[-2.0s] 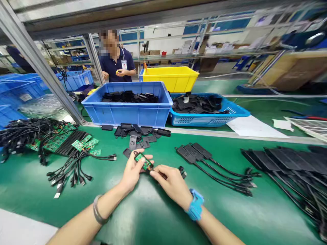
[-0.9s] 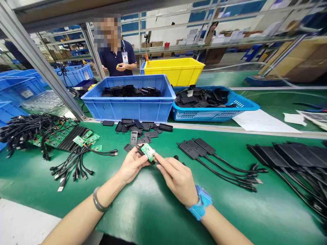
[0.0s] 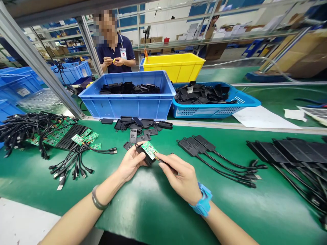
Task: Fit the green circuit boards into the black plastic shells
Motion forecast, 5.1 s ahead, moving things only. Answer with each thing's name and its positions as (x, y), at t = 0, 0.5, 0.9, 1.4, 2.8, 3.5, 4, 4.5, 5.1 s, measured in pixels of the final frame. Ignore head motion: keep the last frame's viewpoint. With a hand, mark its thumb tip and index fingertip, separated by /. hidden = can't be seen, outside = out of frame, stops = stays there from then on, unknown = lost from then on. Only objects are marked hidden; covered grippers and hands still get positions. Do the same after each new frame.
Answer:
green circuit board with cables: (149, 150) (145, 153) (145, 156) (143, 157) (133, 147) (150, 155) hidden hidden hidden
black plastic shell with loop: (146, 156) (145, 155) (145, 157) (144, 157) (133, 149) (149, 157) (153, 161) stops
left hand: (146, 153)/(146, 142) (147, 154)/(147, 140) (149, 154)/(149, 146) (147, 152)/(145, 148) (142, 149)/(138, 146) (158, 166)/(157, 157) (162, 176)/(160, 160) (162, 170)/(160, 159) (162, 169)/(160, 157)
right hand: (162, 162)/(154, 154) (157, 165)/(149, 154) (155, 166)/(149, 156) (151, 165)/(156, 172) (153, 135)/(153, 130) (160, 150)/(161, 150) (157, 151)/(157, 151) (157, 149)/(159, 149) (157, 147)/(158, 158)

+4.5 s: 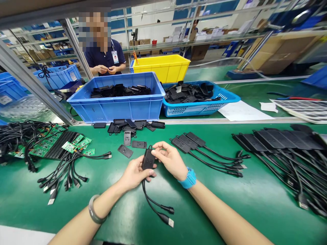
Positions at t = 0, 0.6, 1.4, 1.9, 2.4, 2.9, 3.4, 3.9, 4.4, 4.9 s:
black plastic cover: (149, 160) (149, 161) (167, 147) (166, 151) (163, 152) hidden hidden hidden hidden hidden
assembled black controller with cables: (181, 145) (181, 145) (181, 145) (172, 146) (171, 149) hidden hidden hidden hidden hidden
assembled black controller with cables: (189, 142) (189, 142) (189, 142) (177, 142) (175, 145) hidden hidden hidden hidden hidden
assembled black controller with cables: (196, 140) (196, 140) (196, 140) (196, 140) (196, 140) (196, 140) (196, 140) (218, 142) (253, 139) hidden
green circuit board with cables: (89, 152) (89, 152) (89, 152) (89, 152) (89, 152) (89, 152) (89, 152) (89, 152) (89, 152) (97, 146)
left hand: (157, 170)/(155, 159) (157, 169)/(155, 157) (158, 175)/(147, 148) (157, 173)/(149, 150) (153, 170)/(149, 152) (151, 168)/(150, 156) (155, 171)/(155, 161) (155, 174)/(156, 167) (157, 177)/(159, 171) (99, 156)/(109, 145)
right hand: (151, 150)/(153, 149) (151, 148)/(153, 158) (173, 155)/(168, 140) (161, 156)/(171, 139) (158, 157)/(166, 142) (265, 133)/(294, 127) (261, 125)/(271, 120) (216, 146)/(214, 138) (253, 140)/(257, 131) (139, 171)/(133, 165)

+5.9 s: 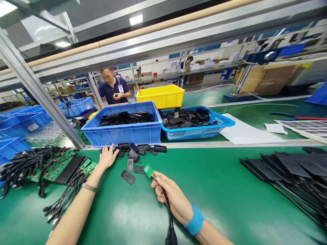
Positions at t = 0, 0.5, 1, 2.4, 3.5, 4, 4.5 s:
green circuit board with cables: (149, 171) (153, 157) (153, 164) (141, 183) (139, 185) (138, 185) (129, 175)
black plastic shell with loop: (107, 149) (112, 163) (129, 173) (140, 183) (139, 186) (137, 185) (128, 177)
left hand: (117, 150)/(114, 144) (109, 162)/(111, 156) (126, 166)/(129, 162) (144, 183)/(145, 175) (140, 179)/(139, 178) (138, 180)/(138, 179) (130, 170)/(131, 173)
right hand: (154, 176)/(150, 173) (160, 169)/(155, 159) (165, 175)/(157, 168) (151, 194)/(142, 186) (145, 195)/(149, 205) (145, 192)/(150, 203) (145, 174)/(142, 171)

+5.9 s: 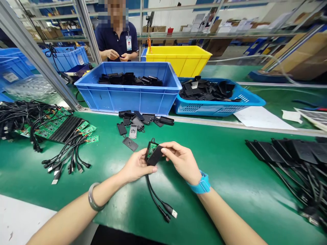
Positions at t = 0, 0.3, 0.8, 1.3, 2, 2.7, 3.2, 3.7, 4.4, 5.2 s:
black plastic cover: (156, 155) (154, 156) (152, 154) (177, 147) (211, 138) stops
left hand: (160, 170)/(158, 153) (161, 171)/(161, 154) (157, 165)/(156, 147) (145, 153)/(145, 134) (103, 174)/(101, 162) (93, 178)/(97, 171) (93, 179)/(97, 171) (93, 180)/(97, 172) (92, 179)/(96, 173) (69, 152)/(72, 149)
right hand: (161, 148)/(159, 147) (160, 149)/(163, 146) (156, 147)/(151, 152) (183, 145)/(182, 131) (170, 144)/(165, 138) (164, 147)/(164, 140) (174, 147)/(168, 143) (174, 148)/(168, 144) (172, 149)/(167, 144) (172, 155)/(166, 149)

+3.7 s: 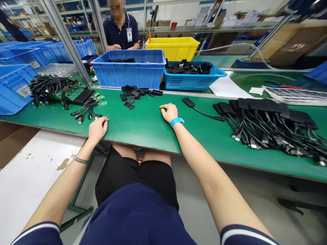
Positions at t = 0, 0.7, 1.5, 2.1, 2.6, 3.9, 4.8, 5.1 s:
green circuit board with cables: (102, 103) (102, 103) (102, 103) (143, 103) (146, 105) (142, 109) (139, 113) (140, 113)
black plastic shell with loop: hidden hidden hidden hidden (126, 91) (138, 100) stops
left hand: (107, 122)/(109, 120) (106, 122)/(108, 121) (91, 107)/(92, 106) (127, 95)/(129, 95) (127, 92)/(129, 90) (142, 100)/(143, 96) (141, 98)/(139, 101) (140, 96)/(138, 100)
right hand: (162, 109)/(159, 108) (161, 110)/(158, 108) (160, 112)/(157, 110) (144, 92)/(139, 98) (148, 97)/(147, 95) (145, 102)/(141, 100) (143, 104)/(141, 103) (141, 106)/(145, 113)

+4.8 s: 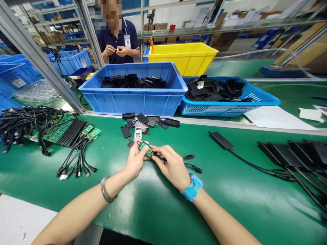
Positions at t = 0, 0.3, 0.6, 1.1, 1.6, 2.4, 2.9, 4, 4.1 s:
green circuit board with cables: (146, 149) (147, 149) (145, 149) (147, 149) (134, 141) (153, 148) hidden hidden hidden
black plastic shell with loop: (145, 150) (146, 151) (145, 151) (146, 151) (132, 144) (152, 150) (158, 155) hidden hidden
glossy black plastic cover: (138, 135) (138, 135) (138, 135) (138, 135) (138, 135) (170, 151) (160, 155) (184, 139) (195, 140)
left hand: (151, 145)/(148, 143) (150, 145)/(146, 142) (146, 145)/(143, 143) (147, 146)/(143, 144) (135, 139)/(136, 141) (162, 158)/(158, 148) (167, 170)/(165, 154) (160, 166)/(155, 138) (157, 161)/(154, 137)
right hand: (155, 155)/(151, 150) (151, 158)/(158, 169) (150, 157)/(152, 164) (152, 156)/(155, 165) (146, 135)/(145, 134) (175, 146)/(168, 137) (163, 151)/(163, 146) (183, 146)/(182, 135) (191, 144)/(192, 134)

